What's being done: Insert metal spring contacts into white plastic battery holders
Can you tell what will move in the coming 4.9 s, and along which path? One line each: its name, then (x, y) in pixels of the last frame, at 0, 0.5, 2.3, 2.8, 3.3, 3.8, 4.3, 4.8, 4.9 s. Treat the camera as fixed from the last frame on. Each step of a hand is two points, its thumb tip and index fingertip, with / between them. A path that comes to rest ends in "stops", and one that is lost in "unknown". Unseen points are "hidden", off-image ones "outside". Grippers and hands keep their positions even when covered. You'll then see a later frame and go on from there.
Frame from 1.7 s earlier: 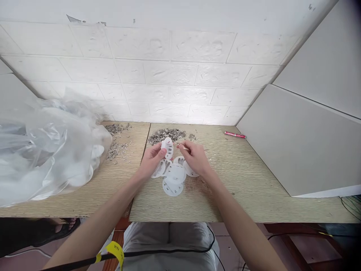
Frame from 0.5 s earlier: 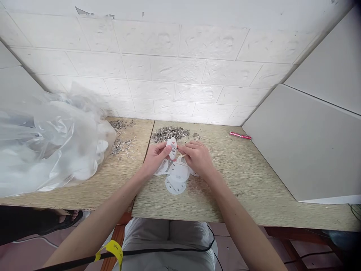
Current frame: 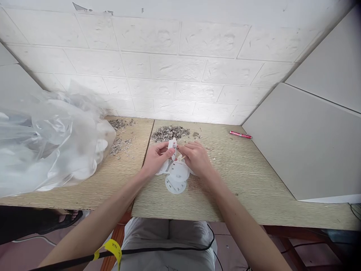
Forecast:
round white battery holder: (172, 148) (173, 147) (166, 144) (188, 138) (180, 135) (173, 134) (167, 143) (127, 176) (119, 182)
thin wooden stick: (181, 149) (187, 145) hidden hidden (188, 131) (188, 132) (190, 133) (220, 136) (220, 137)
left hand: (176, 148)/(178, 146) (175, 147)/(178, 145) (174, 152)/(166, 130) (190, 154)/(188, 122) (177, 131)/(178, 136) (173, 130)/(175, 133) (162, 141)/(162, 143) unknown
right hand: (185, 150)/(178, 154) (186, 145)/(182, 147) unknown

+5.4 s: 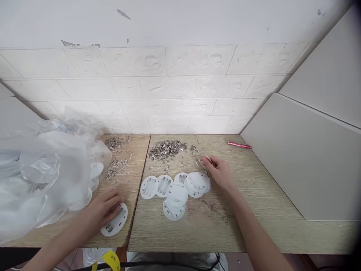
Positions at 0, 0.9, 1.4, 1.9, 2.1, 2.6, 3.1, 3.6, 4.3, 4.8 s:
round white battery holder: (115, 219) (142, 166) (160, 172) (168, 188) (175, 197) (239, 198) (266, 196) stops
round white battery holder: (177, 194) (177, 194) (177, 194) (177, 194) (177, 194) (177, 194) (177, 194) (178, 192) (186, 195) (185, 195)
round white battery holder: (182, 180) (182, 180) (182, 180) (182, 180) (182, 180) (182, 180) (182, 180) (182, 180) (182, 180) (190, 173)
stack of white battery holders: (197, 184) (197, 184) (197, 184) (197, 184) (197, 184) (197, 184) (197, 184) (195, 185) (209, 163) (212, 163)
thin wooden stick: (209, 160) (222, 156) hidden hidden hidden (263, 201) hidden hidden hidden (198, 185)
left hand: (120, 204)/(122, 208) (148, 161)/(149, 157) (157, 169)/(155, 169) (166, 182)/(166, 179) (171, 191)/(172, 188) (166, 184)/(169, 178) (169, 214)/(177, 183) (171, 212)/(180, 187) (180, 211)/(186, 190) (178, 210)/(184, 188)
right hand: (203, 158)/(204, 166) (217, 154)/(214, 152) (186, 175)/(182, 164) (205, 191)/(203, 189) (187, 203)/(189, 190) (243, 196)/(246, 192) (221, 191)/(222, 177) (187, 197)/(184, 178) (203, 168)/(202, 157) (192, 180)/(188, 177)

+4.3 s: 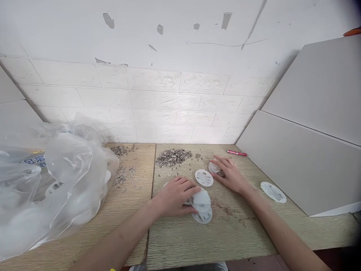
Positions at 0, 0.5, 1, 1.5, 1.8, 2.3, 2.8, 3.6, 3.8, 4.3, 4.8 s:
round white battery holder: (200, 199) (199, 199) (200, 198) (181, 162) (177, 161) (178, 161) (174, 159) (176, 169) (176, 167) (177, 168) (178, 171)
round white battery holder: (202, 215) (202, 215) (202, 215) (202, 215) (209, 204) (219, 189) (221, 191) stops
round white battery holder: (160, 192) (160, 192) (160, 192) (160, 192) (160, 192) (160, 192) (190, 181) (197, 184) stops
round white battery holder: (182, 193) (182, 193) (182, 193) (182, 193) (186, 189) (205, 174) stops
round white battery holder: (204, 178) (204, 174) (211, 174) (215, 174) stops
thin wooden stick: hidden (212, 188) (203, 174) (198, 172) (193, 212) (197, 206) (201, 200) (200, 154) (201, 158) hidden hidden
left hand: (200, 214)/(202, 192) (198, 213)/(200, 190) (199, 211)/(201, 189) (180, 171)/(179, 156) (177, 166)/(177, 158) (175, 166)/(179, 160) (178, 167)/(171, 154) (179, 166)/(174, 156) (180, 169)/(176, 163) (174, 171)/(175, 173) (173, 173)/(177, 176)
right hand: (212, 172)/(210, 162) (205, 183)/(201, 181) (198, 170)/(196, 170) (196, 167)/(195, 172) (187, 199)/(186, 204) (190, 194)/(189, 198) (195, 189)/(194, 194) (185, 155)/(184, 157) (186, 161)/(184, 160) (186, 164)/(185, 161) (184, 165)/(182, 163)

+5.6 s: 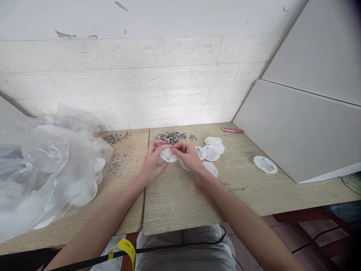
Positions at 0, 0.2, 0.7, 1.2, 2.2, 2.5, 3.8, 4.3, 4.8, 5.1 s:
thin wooden stick: hidden hidden (188, 144) (182, 147) (182, 146) (185, 146) (174, 153) stops
left hand: (169, 158)/(172, 147) (175, 163)/(169, 140) (174, 160)/(167, 139) (176, 164)/(170, 142) (175, 163)/(173, 141) (173, 159)/(171, 140) (170, 152)/(170, 150) (171, 153)/(168, 149) (171, 154)/(164, 150) (169, 153)/(162, 147)

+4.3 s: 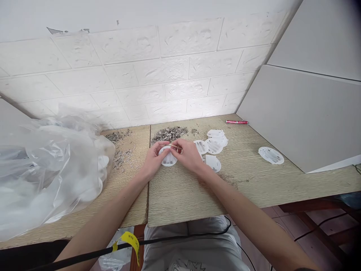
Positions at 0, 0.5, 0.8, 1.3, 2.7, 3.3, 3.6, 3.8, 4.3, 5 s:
round white battery holder: (168, 156) (167, 156) (166, 156) (169, 150) (162, 152) stops
left hand: (172, 148)/(170, 144) (172, 149)/(165, 145) (170, 147)/(164, 143) (171, 148)/(172, 143) (166, 149)/(164, 150) stops
right hand: (172, 148)/(173, 151) (171, 149)/(173, 151) (171, 148)/(173, 151) (175, 143)/(177, 146) (169, 146)/(170, 148) (169, 147)/(168, 150) (167, 147)/(167, 151) stops

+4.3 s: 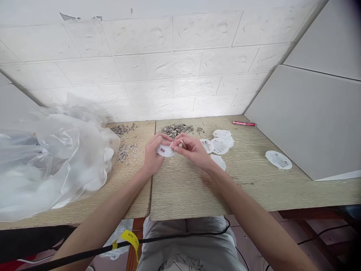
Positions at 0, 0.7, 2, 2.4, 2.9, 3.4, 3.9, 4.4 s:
thin wooden stick: (183, 143) (182, 142) (184, 153) (186, 155) (186, 156) hidden hidden hidden
left hand: (174, 146)/(170, 147) (175, 146)/(169, 146) (171, 146)/(169, 147) (171, 147)/(170, 149) (170, 144)/(169, 139) (172, 144)/(173, 141) (177, 145)/(177, 139) (175, 142)/(175, 142)
right hand: (173, 147)/(172, 149) (173, 146)/(172, 149) (180, 138)/(178, 140) (179, 140)/(177, 140) (178, 141)/(176, 141) (181, 138)/(180, 138) (179, 141)/(178, 141) (176, 143)/(174, 145)

